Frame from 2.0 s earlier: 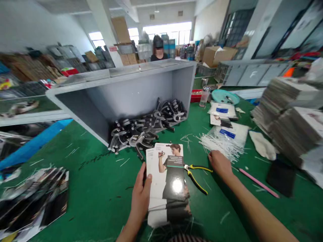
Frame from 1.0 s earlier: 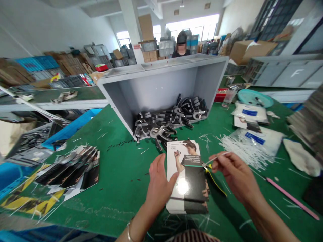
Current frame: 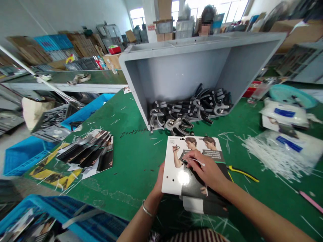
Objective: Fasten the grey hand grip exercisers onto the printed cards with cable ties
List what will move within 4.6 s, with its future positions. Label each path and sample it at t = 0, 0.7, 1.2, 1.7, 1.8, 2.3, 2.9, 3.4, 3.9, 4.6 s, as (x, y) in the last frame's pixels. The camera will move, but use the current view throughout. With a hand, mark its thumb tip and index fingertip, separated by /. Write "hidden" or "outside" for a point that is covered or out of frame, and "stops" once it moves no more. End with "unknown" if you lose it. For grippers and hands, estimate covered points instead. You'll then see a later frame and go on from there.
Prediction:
printed backing card: (183, 163) (183, 163) (185, 164) (185, 165) (189, 166) (197, 160) (192, 163) (201, 170) stops
white cable tie: (194, 160) (187, 159) (185, 161) (195, 154) (197, 156) hidden hidden hidden hidden hidden
white cable tie: hidden hidden hidden hidden hidden (255, 147) (260, 140) (199, 151) (194, 147) (190, 153)
left hand: (177, 160)/(179, 161) (179, 172)/(178, 172) unknown
right hand: (188, 160)/(185, 160) (188, 161)/(186, 162) (192, 162)/(185, 164) (193, 156)/(192, 159) (201, 157)/(198, 159) (256, 150)/(258, 152) (259, 141)/(253, 142) (190, 151)/(189, 154) (186, 150)/(184, 152) (182, 156)/(182, 157)

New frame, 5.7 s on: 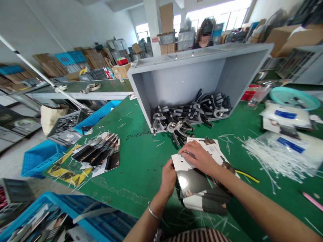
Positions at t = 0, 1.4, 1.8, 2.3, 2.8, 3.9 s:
left hand: (184, 165)/(182, 158) (181, 166)/(181, 158) (173, 175)/(175, 177) (181, 162)/(181, 159) (177, 182)/(181, 181) (175, 167)/(174, 159)
right hand: (183, 154)/(180, 155) (183, 155)/(184, 156) (183, 155)/(182, 157) (182, 156)/(182, 157) (182, 156)/(180, 157) (181, 168)/(181, 167)

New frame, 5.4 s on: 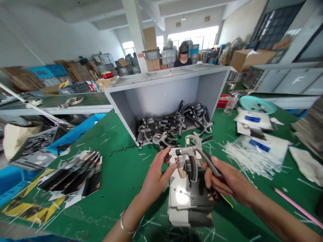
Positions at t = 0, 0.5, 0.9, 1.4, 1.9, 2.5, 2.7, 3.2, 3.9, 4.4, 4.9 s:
printed backing card: (190, 180) (190, 180) (190, 180) (189, 184) (188, 184) (188, 183) (188, 180) (189, 186) (188, 191) stops
grey hand grip exerciser: (197, 156) (190, 182) (190, 182) (189, 181) (190, 180) (190, 181) (188, 178) (189, 182) (190, 187) (191, 185) (191, 185)
left hand: (173, 165)/(170, 149) (175, 172)/(179, 168) (187, 163)/(189, 164) (188, 167)/(190, 169) (188, 167)/(189, 169) (190, 170)/(190, 173) (199, 199)/(199, 201) (187, 209)/(179, 198) (189, 201)/(191, 199) (188, 200)/(190, 200) (188, 201)/(190, 205)
right hand: (213, 158)/(202, 167) (203, 178)/(204, 178) (191, 178)/(189, 180) (190, 173)/(190, 178) (191, 174)/(192, 178) (190, 169)/(187, 166) (189, 169)/(186, 161) (195, 207)/(194, 206) (195, 196)/(194, 197) (198, 201)/(201, 205) (195, 201)/(195, 203)

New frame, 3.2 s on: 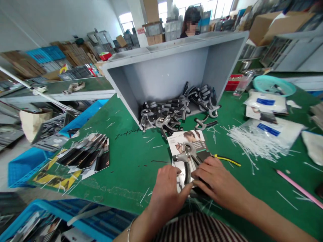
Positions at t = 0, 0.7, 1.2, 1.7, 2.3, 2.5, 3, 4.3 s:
printed backing card: (191, 163) (189, 166) (190, 166) (190, 166) (190, 165) (191, 158) (192, 157) (183, 149)
grey hand grip exerciser: (191, 160) (192, 165) (193, 163) (193, 163) (193, 162) (189, 157) (190, 157) (182, 150)
yellow and black cutting pliers: (223, 163) (223, 163) (223, 163) (223, 163) (223, 163) (223, 163) (223, 163) (208, 179)
left hand: (188, 183)/(180, 174) (190, 176)/(192, 175) (189, 175)/(191, 175) (189, 176)/(191, 179) (195, 186)/(190, 171) (182, 177)/(182, 170) (186, 171)/(186, 163) (173, 152)/(172, 146)
right hand: (195, 180)/(195, 180) (196, 172)/(195, 173) (199, 176)/(201, 179) (196, 176)/(196, 177) (197, 178)/(196, 179) (196, 173)/(196, 177) (195, 173)/(194, 176) (219, 185)/(199, 173)

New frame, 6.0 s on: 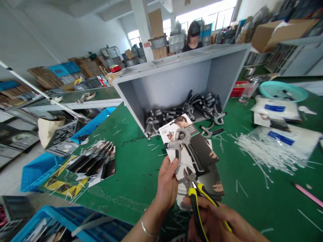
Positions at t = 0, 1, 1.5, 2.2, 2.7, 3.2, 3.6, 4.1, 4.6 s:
printed backing card: (188, 146) (180, 146) (139, 148) (108, 168) stops
grey hand grip exerciser: (185, 148) (178, 149) (135, 148) (104, 170) stops
yellow and black cutting pliers: (200, 199) (196, 192) (214, 199) (233, 207) stops
white cable tie: hidden hidden hidden hidden (260, 160) (250, 161) (211, 173) (195, 167) (209, 150)
left hand: (177, 159)/(179, 154) (174, 162)/(172, 155) (115, 158)/(122, 153) (185, 165)/(178, 153) (188, 166)/(182, 154) (187, 165)/(182, 154) (207, 173)/(211, 171) (188, 172)/(188, 175) (187, 167)/(180, 156)
right hand: (209, 204)/(184, 203) (201, 197)/(188, 206) unknown

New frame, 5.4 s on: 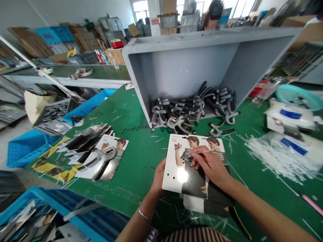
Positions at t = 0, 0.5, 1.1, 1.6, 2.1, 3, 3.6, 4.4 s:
printed backing card: (184, 164) (184, 164) (185, 163) (185, 164) (185, 164) (186, 164) (186, 163) (192, 169)
white cable tie: (201, 153) (192, 155) (186, 157) (186, 158) (185, 158) (185, 158) (186, 157) hidden
left hand: (175, 161)/(176, 158) (178, 161)/(178, 158) (175, 168)/(178, 165) (179, 161)/(179, 164) (177, 169)/(179, 168) unknown
right hand: (195, 153)/(192, 155) (188, 158)/(187, 160) (188, 157)/(186, 160) (188, 158)/(185, 160) (189, 159)/(184, 160) (188, 158)/(184, 159) (188, 158)/(184, 159) (201, 163)/(193, 165)

